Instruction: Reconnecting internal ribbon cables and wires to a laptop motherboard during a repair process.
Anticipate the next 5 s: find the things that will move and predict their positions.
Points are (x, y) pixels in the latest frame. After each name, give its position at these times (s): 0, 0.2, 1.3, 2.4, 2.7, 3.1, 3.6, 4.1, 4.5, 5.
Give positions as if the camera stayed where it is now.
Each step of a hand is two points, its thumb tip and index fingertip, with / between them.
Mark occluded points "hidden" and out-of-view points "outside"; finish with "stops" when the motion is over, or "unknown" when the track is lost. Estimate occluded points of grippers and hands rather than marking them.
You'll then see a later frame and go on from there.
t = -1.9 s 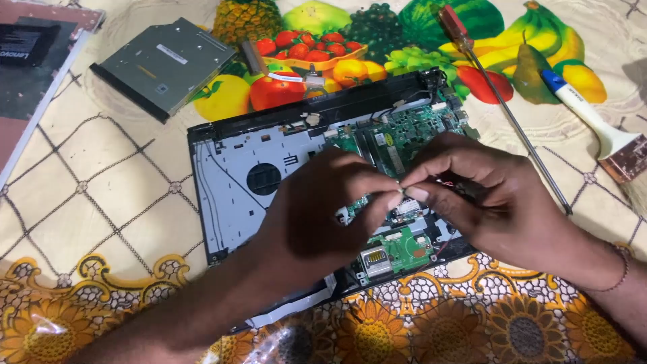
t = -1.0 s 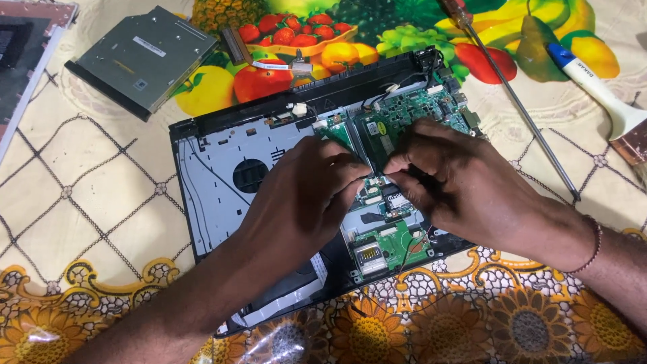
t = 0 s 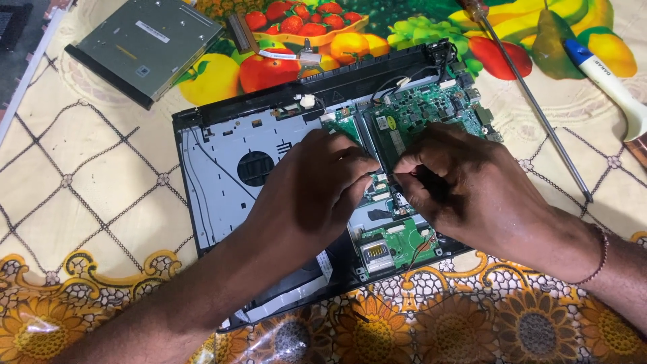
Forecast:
thin red and black wire with white plug: (423, 239) (424, 240) (418, 229) (423, 225) (450, 229) (430, 178) (491, 196) (491, 174) (514, 190) (503, 189)
white flat ribbon cable: (326, 277) (326, 277) (326, 277) (326, 277) (326, 277) (326, 277) (273, 270) (331, 258) stops
left hand: (369, 182)/(372, 170) (368, 184)/(375, 168) (384, 184)/(382, 185) (388, 181)/(388, 179) (392, 195)/(393, 191) (380, 170)/(379, 173) (317, 119)/(315, 124) (286, 90)/(311, 97) (347, 166)/(357, 153) (358, 199)/(366, 182)
right hand: (401, 176)/(404, 178) (399, 175)/(399, 178) (400, 188)/(395, 174) (410, 191)/(402, 181) (422, 194)/(408, 183) (403, 183)/(401, 173) (459, 143)/(459, 140) (504, 146)/(498, 142) (509, 156)/(508, 151) (498, 171)/(477, 172)

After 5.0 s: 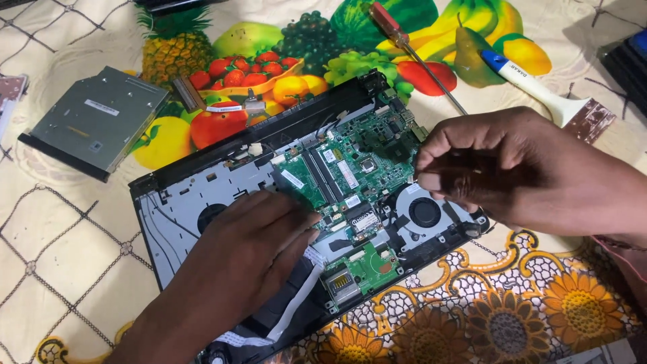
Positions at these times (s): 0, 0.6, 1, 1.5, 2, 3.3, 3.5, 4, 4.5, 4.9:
thin red and black wire with white plug: (445, 204) (350, 221) (339, 221) (343, 234) (348, 238) (350, 240) (345, 241) (338, 222) stops
left hand: (313, 239)/(318, 221) (313, 234)/(313, 218) (315, 231)/(309, 235) (315, 249)/(331, 234) (328, 243)/(328, 242) (319, 226)/(336, 224) (324, 232)/(335, 228) (313, 217)/(330, 211) (319, 224)/(332, 219) (323, 228)/(333, 213)
right hand: (437, 189)/(420, 192) (357, 226)/(353, 223) (347, 231)/(337, 228) (354, 228)/(345, 233) (352, 232)/(344, 237) (378, 226)/(346, 222) (335, 257)/(340, 237) (345, 235)/(342, 225) (346, 232)/(341, 220) (346, 229)/(336, 211)

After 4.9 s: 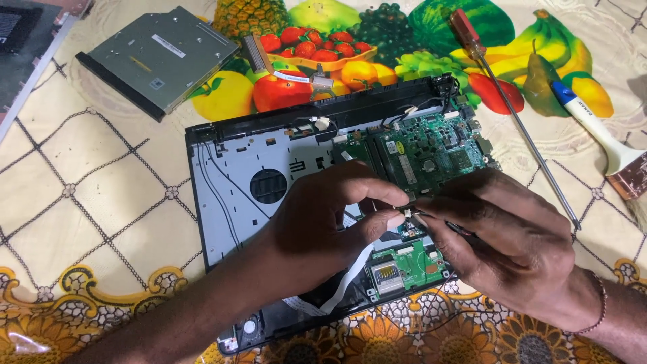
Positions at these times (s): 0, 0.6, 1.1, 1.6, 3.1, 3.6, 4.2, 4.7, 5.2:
thin red and black wire with white plug: (417, 213) (413, 217) (416, 208) (404, 214) (384, 208) (384, 212) (385, 211) (413, 232) (399, 215)
left hand: (397, 215)/(403, 203) (400, 219)/(406, 215) (400, 209)/(407, 201) (380, 191)/(386, 178) (356, 209)/(348, 229) (368, 203)/(353, 229) (357, 214)/(353, 230) (382, 204)/(380, 213) (387, 206)/(379, 213)
right hand: (425, 219)/(419, 199) (426, 234)/(426, 216) (420, 219)/(414, 202) (408, 226)/(403, 218) (397, 215)/(404, 215) (395, 220)/(389, 212) (395, 222)/(387, 215) (409, 210)/(392, 209) (402, 235)/(388, 212)

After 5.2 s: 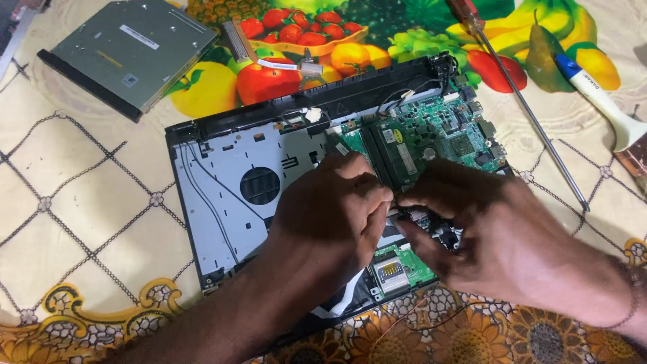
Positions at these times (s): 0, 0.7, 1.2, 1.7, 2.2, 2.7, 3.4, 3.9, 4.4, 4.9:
thin red and black wire with white plug: (402, 210) (391, 204) (389, 205) (388, 205) (389, 205) (388, 205) (386, 203) (412, 223) (417, 217) (458, 221)
left hand: (389, 202)/(381, 209) (385, 195)/(368, 213) (377, 200)/(361, 229) (372, 198)/(358, 224) (368, 203)/(357, 226) (363, 210)/(356, 225) (364, 205)/(360, 224) (374, 204)/(359, 227) (386, 203)/(376, 207) (382, 197)/(377, 215)
right hand: (407, 232)/(390, 208) (401, 204)/(412, 220) (401, 216)/(398, 202) (401, 210)/(404, 205) (400, 211)/(403, 209) (404, 211)/(404, 210) (399, 211)/(406, 209) (419, 198)/(419, 204) (415, 204)/(395, 188) (445, 184)/(430, 166)

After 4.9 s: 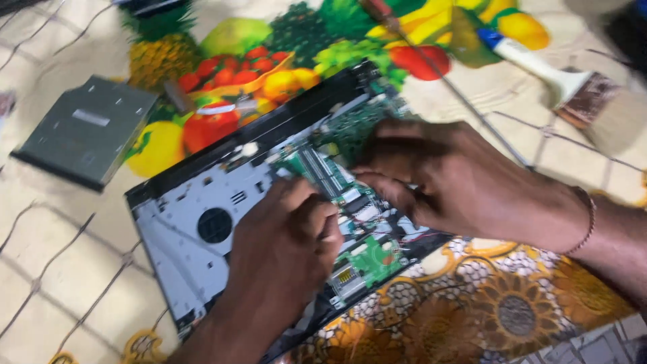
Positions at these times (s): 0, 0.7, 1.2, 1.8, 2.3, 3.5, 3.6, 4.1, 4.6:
thin red and black wire with white plug: (382, 220) (409, 233) (411, 224) (402, 228) (396, 240) (389, 259) (391, 259) (389, 260) (392, 257)
left hand: (322, 210)/(320, 228) (314, 215)/(312, 198) (338, 246)/(337, 227) (356, 254)/(354, 233) (365, 266)/(372, 229) (363, 260)/(359, 251) (367, 259)/(362, 249) (365, 263)/(360, 249) (364, 263)/(366, 243)
right hand: (362, 189)/(348, 175) (462, 231)/(453, 208) (457, 221)/(461, 228) (432, 229)/(462, 235) (440, 230)/(448, 246) (438, 234)/(402, 223) (440, 236)/(403, 229) (434, 249)/(429, 249) (399, 223)/(424, 255)

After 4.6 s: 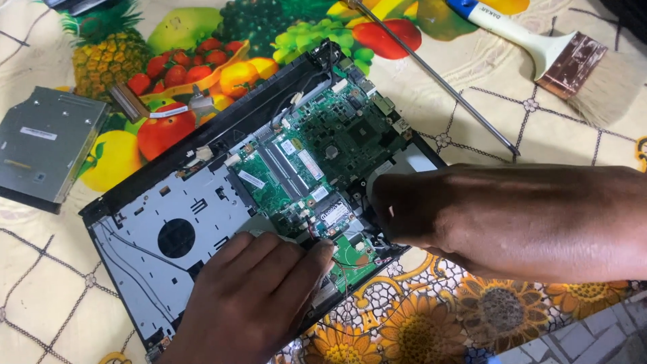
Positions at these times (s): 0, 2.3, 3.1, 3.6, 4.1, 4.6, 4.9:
thin red and black wire with white plug: (354, 263) (370, 246) (370, 246) (370, 246) (370, 246) (370, 246) hidden
white flat ribbon cable: (258, 335) (258, 335) (258, 335) (280, 292) (285, 278) stops
left hand: (324, 272)/(327, 249) outside outside (250, 305)/(253, 303) (269, 344)/(275, 339) (275, 359)/(284, 337) (277, 358)/(282, 335)
right hand: (359, 225)/(388, 259) (426, 98)/(410, 75) (384, 147)/(361, 126) (373, 212)/(350, 182) (376, 200)/(346, 171) (371, 316)/(336, 290) (394, 276)/(330, 297)

